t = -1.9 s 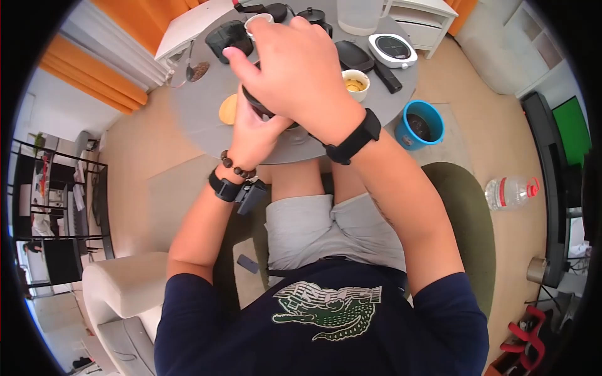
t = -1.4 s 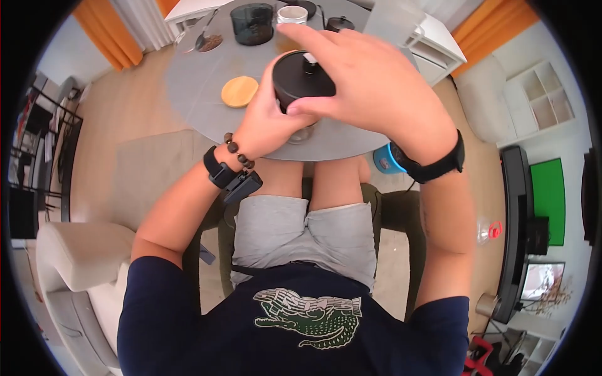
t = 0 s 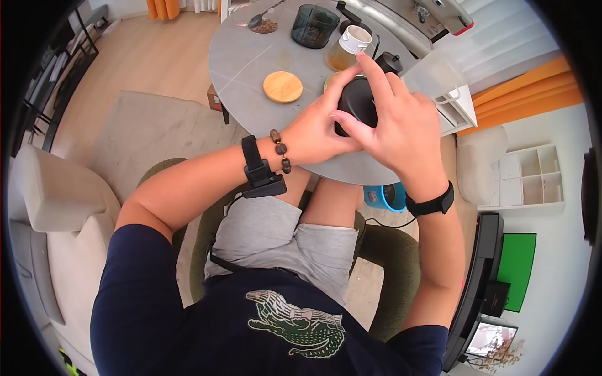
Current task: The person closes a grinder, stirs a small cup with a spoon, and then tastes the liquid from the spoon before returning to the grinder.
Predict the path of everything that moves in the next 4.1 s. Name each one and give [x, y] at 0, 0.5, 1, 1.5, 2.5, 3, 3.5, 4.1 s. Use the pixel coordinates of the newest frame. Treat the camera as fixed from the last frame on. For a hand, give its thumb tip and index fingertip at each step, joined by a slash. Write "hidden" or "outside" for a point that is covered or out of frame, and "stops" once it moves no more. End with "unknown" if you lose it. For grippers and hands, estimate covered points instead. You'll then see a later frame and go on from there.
black coffee grinder with glass jar: [356, 107] [358, 115] [358, 114] [358, 113] [357, 113] [363, 121] [367, 118] [370, 125]
small silver grinder knob: hidden [389, 95] [390, 95] [389, 96] [390, 97] [399, 105] [398, 99] [403, 104]
left hand: [368, 142]/[359, 65] [369, 145]/[363, 81] [367, 145]/[363, 82] [366, 144]/[363, 81] [376, 145]/[363, 77] [368, 152]/[370, 76] [369, 148]/[371, 76] [373, 150]/[375, 100]
right hand: [335, 114]/[364, 55] [353, 128]/[381, 59] [346, 128]/[378, 61] [345, 128]/[381, 64] [369, 112]/[417, 75] [400, 99]/[420, 67] [406, 89]/[417, 63] [386, 113]/[394, 89]

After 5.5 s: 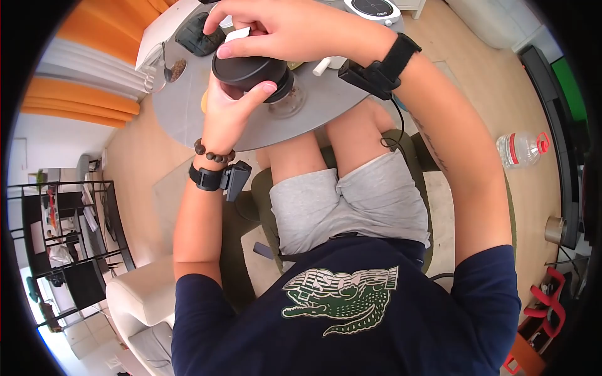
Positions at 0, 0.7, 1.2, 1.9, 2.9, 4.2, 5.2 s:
small silver grinder knob: [237, 35] [239, 31] [237, 34] [237, 32] [245, 40] [251, 29] hidden
left hand: [273, 86]/[245, 45] [277, 82]/[250, 48] [278, 84]/[250, 52] [273, 83]/[247, 48] [274, 83]/[256, 44] [271, 86]/[258, 53] [273, 95]/[267, 54]
right hand: [220, 45]/[180, 39] [245, 37]/[230, 27] [243, 33]/[237, 41] [241, 53]/[248, 39] [239, 54]/[232, 53] [249, 20]/[236, 6] [240, 51]/[234, 42]

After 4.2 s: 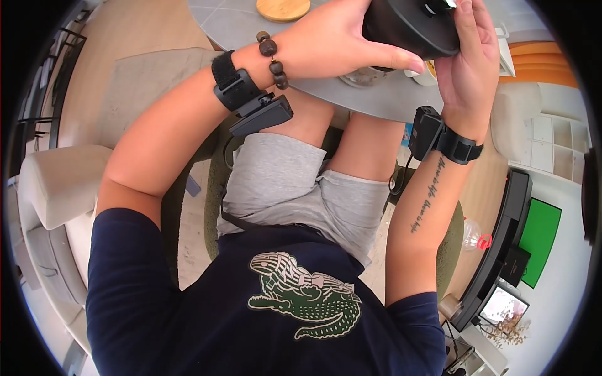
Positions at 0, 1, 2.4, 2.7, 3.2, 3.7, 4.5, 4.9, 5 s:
black coffee grinder with glass jar: [403, 32] [407, 40] [420, 53] [426, 61] [423, 53] [426, 54] [428, 57] [427, 58] [432, 64]
left hand: [423, 66]/[418, 19] [417, 75]/[430, 33] [442, 81]/[422, 67] [449, 92]/[427, 61] [441, 83]/[401, 82] [451, 87]/[419, 82] [485, 68]/[456, 71] [435, 77]/[397, 80] [447, 104]/[404, 104]
right hand: [464, 5]/outside [456, 20]/[447, 2] [500, 33]/outside [505, 37]/[490, 2] [498, 24]/[486, 7] [506, 30]/outside [504, 18]/[492, 2] [501, 22]/[496, 7] [500, 18]/[499, 7]

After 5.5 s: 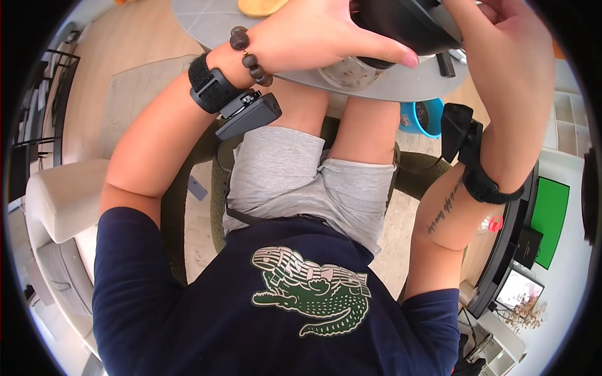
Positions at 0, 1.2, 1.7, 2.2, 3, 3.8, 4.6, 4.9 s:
black coffee grinder with glass jar: [395, 28] [395, 26] [410, 36] [399, 13] [398, 11] [400, 14] [423, 26] [420, 36]
small silver grinder knob: hidden hidden [465, 0] outside outside outside outside outside
left hand: [405, 60]/[353, 71] [410, 54]/[387, 59] [415, 75]/[437, 3] [425, 48]/outside [398, 50]/outside [378, 46]/outside outside outside
right hand: outside outside [472, 5]/outside outside outside [442, 4]/outside [418, 77]/[447, 26] [410, 76]/[442, 29]

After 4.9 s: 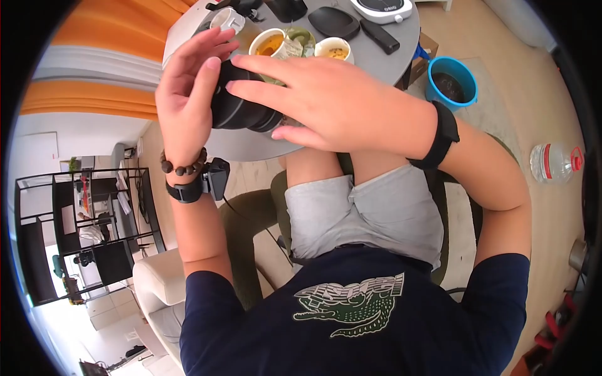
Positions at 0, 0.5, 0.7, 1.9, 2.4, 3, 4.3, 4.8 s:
black coffee grinder with glass jar: [243, 109] [253, 111] [255, 111] [232, 114] [237, 109] [234, 111] [231, 117] [229, 115]
small silver grinder knob: [204, 79] [204, 78] [202, 77] [201, 87] [210, 75] [199, 80] [205, 81] [194, 90]
left hand: [213, 59]/[217, 29] [195, 82]/[191, 49] [198, 82]/[188, 52] [190, 99]/[215, 57] [220, 82]/[209, 51] [213, 71]/[206, 49] [212, 91]/[217, 87] [198, 93]/[205, 74]
right hand: [280, 125]/[242, 90] [287, 128]/[248, 105] [308, 134]/[271, 106] [275, 137]/[232, 88] [258, 123]/[234, 82] [254, 126]/[233, 79] [256, 124]/[222, 80] [257, 120]/[230, 74]

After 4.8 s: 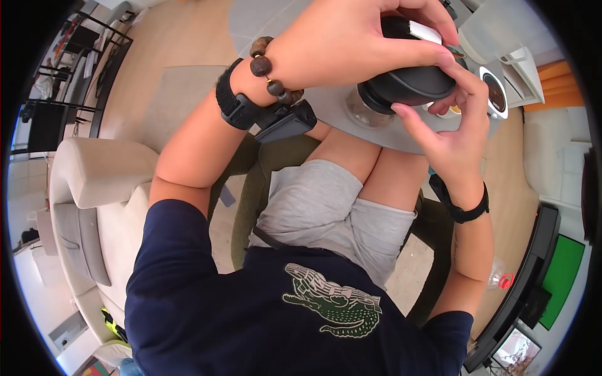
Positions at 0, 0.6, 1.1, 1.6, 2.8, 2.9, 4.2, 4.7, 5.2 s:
black coffee grinder with glass jar: [403, 83] [424, 75] [438, 84] [444, 91] [432, 93] [432, 94] [441, 89] stops
small silver grinder knob: [425, 33] [443, 37] [431, 34] [437, 36] [425, 34] [424, 32] [419, 18] [430, 23] [423, 19]
left hand: [444, 52]/[448, 42] [449, 45]/[453, 33] [421, 44]/[438, 18] [436, 51]/[442, 23] [433, 52]/[426, 29] [429, 47]/[424, 28] [414, 7]/[429, 7] [436, 17]/[441, 12] [435, 31]/[418, 14]
right hand: [399, 106]/[441, 58] [460, 100]/[458, 62] [465, 109]/[463, 76] [470, 119]/[464, 84] [459, 123]/[460, 77] [460, 125]/[461, 78] [474, 143]/[469, 99] [459, 134]/[459, 93] [459, 134]/[458, 88]

